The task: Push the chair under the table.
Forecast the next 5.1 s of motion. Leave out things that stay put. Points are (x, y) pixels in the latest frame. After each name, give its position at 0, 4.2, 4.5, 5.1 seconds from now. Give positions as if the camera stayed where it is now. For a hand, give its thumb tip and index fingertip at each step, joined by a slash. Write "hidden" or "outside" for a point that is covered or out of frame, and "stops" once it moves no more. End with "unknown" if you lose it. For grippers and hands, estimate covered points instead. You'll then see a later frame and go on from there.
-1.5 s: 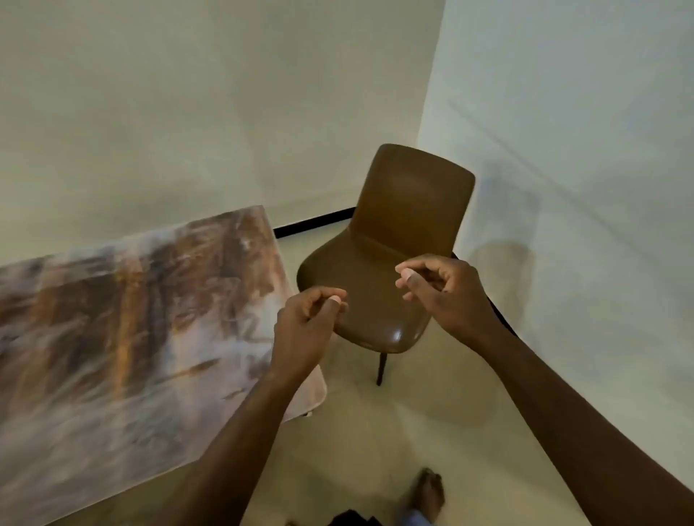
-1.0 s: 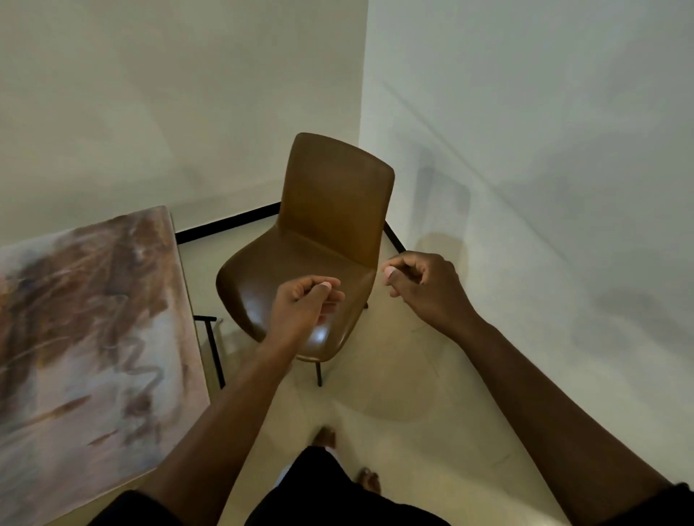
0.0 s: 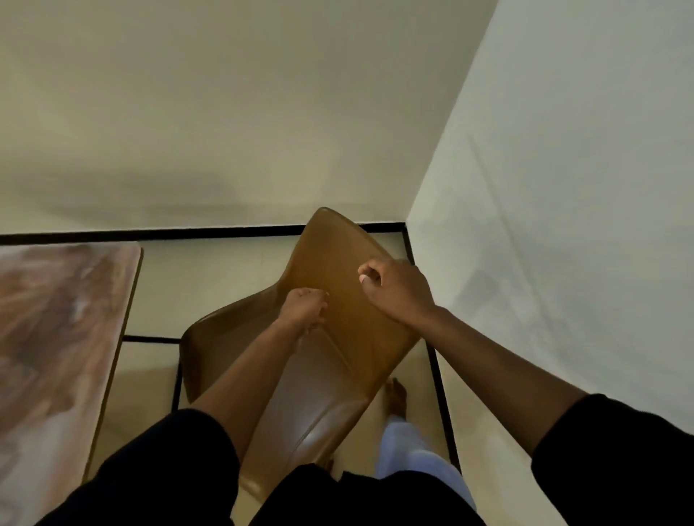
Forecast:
brown chair with black legs: (320, 342) (256, 401) (255, 402) (246, 404)
left hand: (322, 294)/(327, 298) (265, 482)/(266, 482) (262, 473)/(266, 479) (295, 368)/(287, 374)
right hand: (362, 275)/(360, 272) (271, 308)/(278, 305) (274, 310)/(280, 308) (288, 352)/(289, 350)

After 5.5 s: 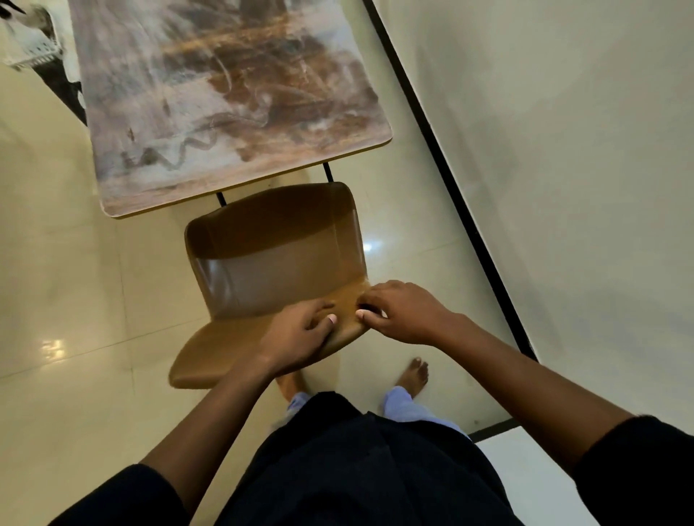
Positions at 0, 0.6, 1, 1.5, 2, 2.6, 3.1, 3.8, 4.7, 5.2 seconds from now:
left hand: (336, 314)/(336, 302) (500, 168)/(498, 169) (486, 48)/(488, 51) outside outside outside outside outside outside outside
right hand: (358, 310)/(363, 312) (528, 158)/(515, 158) (531, 25)/(520, 31) outside outside outside outside outside outside outside

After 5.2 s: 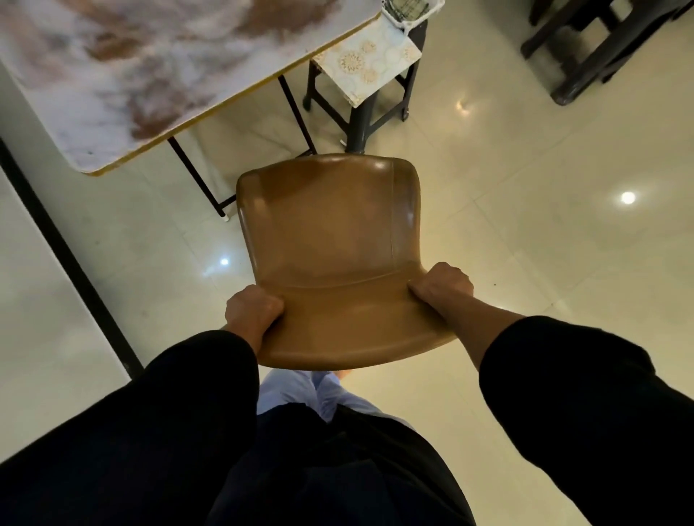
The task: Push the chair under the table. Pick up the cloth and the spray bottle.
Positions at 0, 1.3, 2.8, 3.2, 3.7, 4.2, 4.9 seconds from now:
brown chair with black legs: (338, 271) (312, 254) (306, 227) (307, 223) (308, 224) (308, 224) (326, 110)
left hand: (274, 300)/(269, 306) (258, 292)/(257, 302) (341, 307)/(345, 266) (348, 301)/(352, 263) (352, 303)/(357, 267) (384, 302)/(366, 267) (422, 214)/(421, 202)
right hand: (419, 283)/(431, 284) (386, 227)/(399, 223) (412, 265)/(390, 265) (415, 255)/(392, 257) (420, 256)/(397, 258) (419, 277)/(407, 263) (448, 179)/(441, 184)

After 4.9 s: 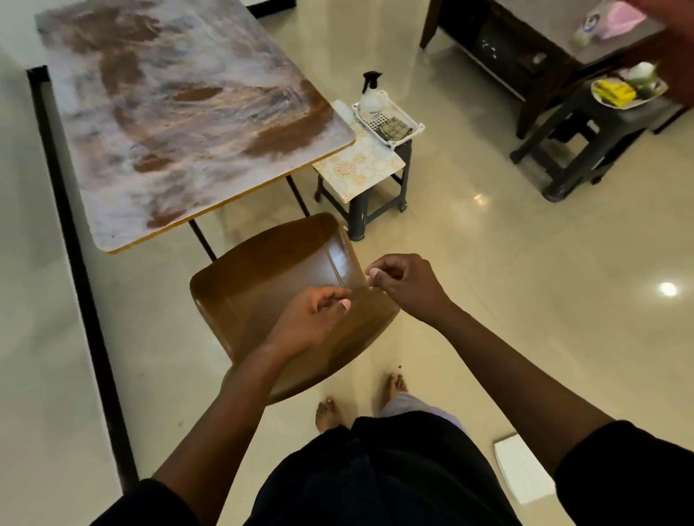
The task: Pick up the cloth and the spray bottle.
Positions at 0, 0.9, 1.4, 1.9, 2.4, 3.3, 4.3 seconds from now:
left hand: (346, 300)/(351, 289) (512, 151)/(521, 149) (517, 62)/(527, 59) outside outside outside (353, 2)/(348, 4)
right hand: (372, 271)/(368, 275) (569, 137)/(563, 142) (562, 47)/(557, 51) outside outside outside outside

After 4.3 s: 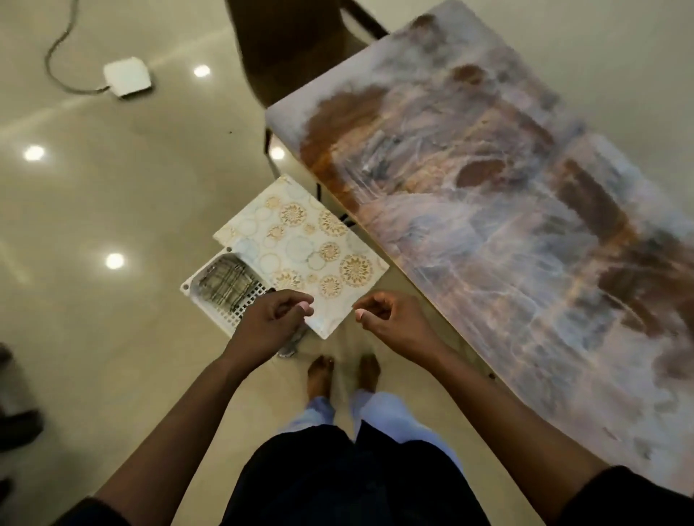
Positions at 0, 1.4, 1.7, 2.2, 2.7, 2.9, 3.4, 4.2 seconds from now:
folded checked cloth: (224, 284) (222, 279) (220, 278) (205, 265) (218, 254) (243, 250) (266, 264) (270, 260)
left hand: (303, 304)/(314, 303) (240, 312)/(230, 302) (237, 311)/(225, 298) (194, 274)/(185, 270) (192, 258)/(183, 254) (222, 308)/(220, 287) (277, 307)/(260, 291) (270, 293)/(267, 285)
right hand: (358, 314)/(355, 310) (247, 280)/(240, 280) (241, 280)/(237, 279) (206, 250)/(201, 248) (224, 259)/(214, 254) (246, 255)/(239, 249) (267, 268)/(261, 262) (271, 265)/(265, 258)

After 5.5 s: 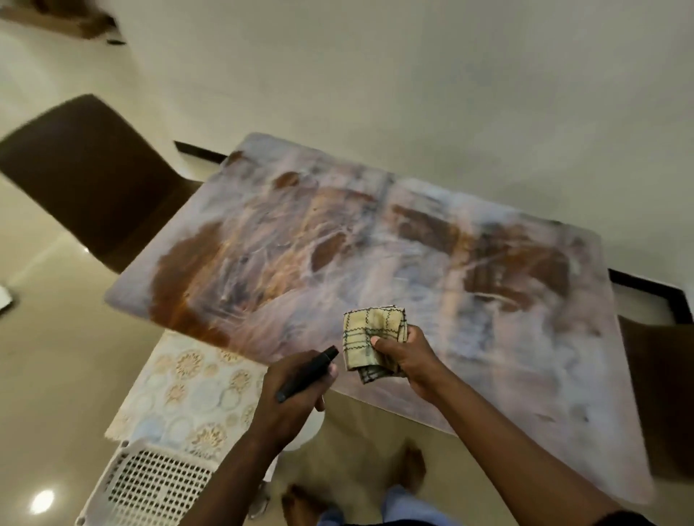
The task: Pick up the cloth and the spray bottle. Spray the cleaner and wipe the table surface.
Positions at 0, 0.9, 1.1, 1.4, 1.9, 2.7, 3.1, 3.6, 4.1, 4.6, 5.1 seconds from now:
folded checked cloth: (374, 342) (607, 388) (647, 420) (681, 474) (677, 501) (615, 442) (576, 415) (468, 393) (535, 422) (579, 457) (640, 474)
white spray bottle with black nozzle: (303, 401) (459, 385) (459, 387) (468, 388) (469, 390) (405, 376) (379, 387) (351, 393) (387, 407) (454, 419) (490, 429)
left hand: (333, 366)/(334, 370) (523, 375)/(512, 367) (526, 385)/(515, 376) (528, 396)/(521, 390) (528, 397)/(526, 394) (455, 381)/(446, 381) (431, 395)/(419, 397) (399, 386)/(399, 385) (435, 404)/(434, 411) (521, 428)/(502, 419) (559, 439)/(542, 430)
right hand: (372, 342)/(372, 336) (609, 381)/(606, 380) (651, 416)/(647, 414) (683, 467)/(680, 469) (687, 497)/(683, 496) (615, 445)/(622, 436) (567, 433)/(580, 410) (436, 400)/(451, 373) (505, 429)/(521, 403) (547, 459)/(568, 438) (611, 473)/(640, 461)

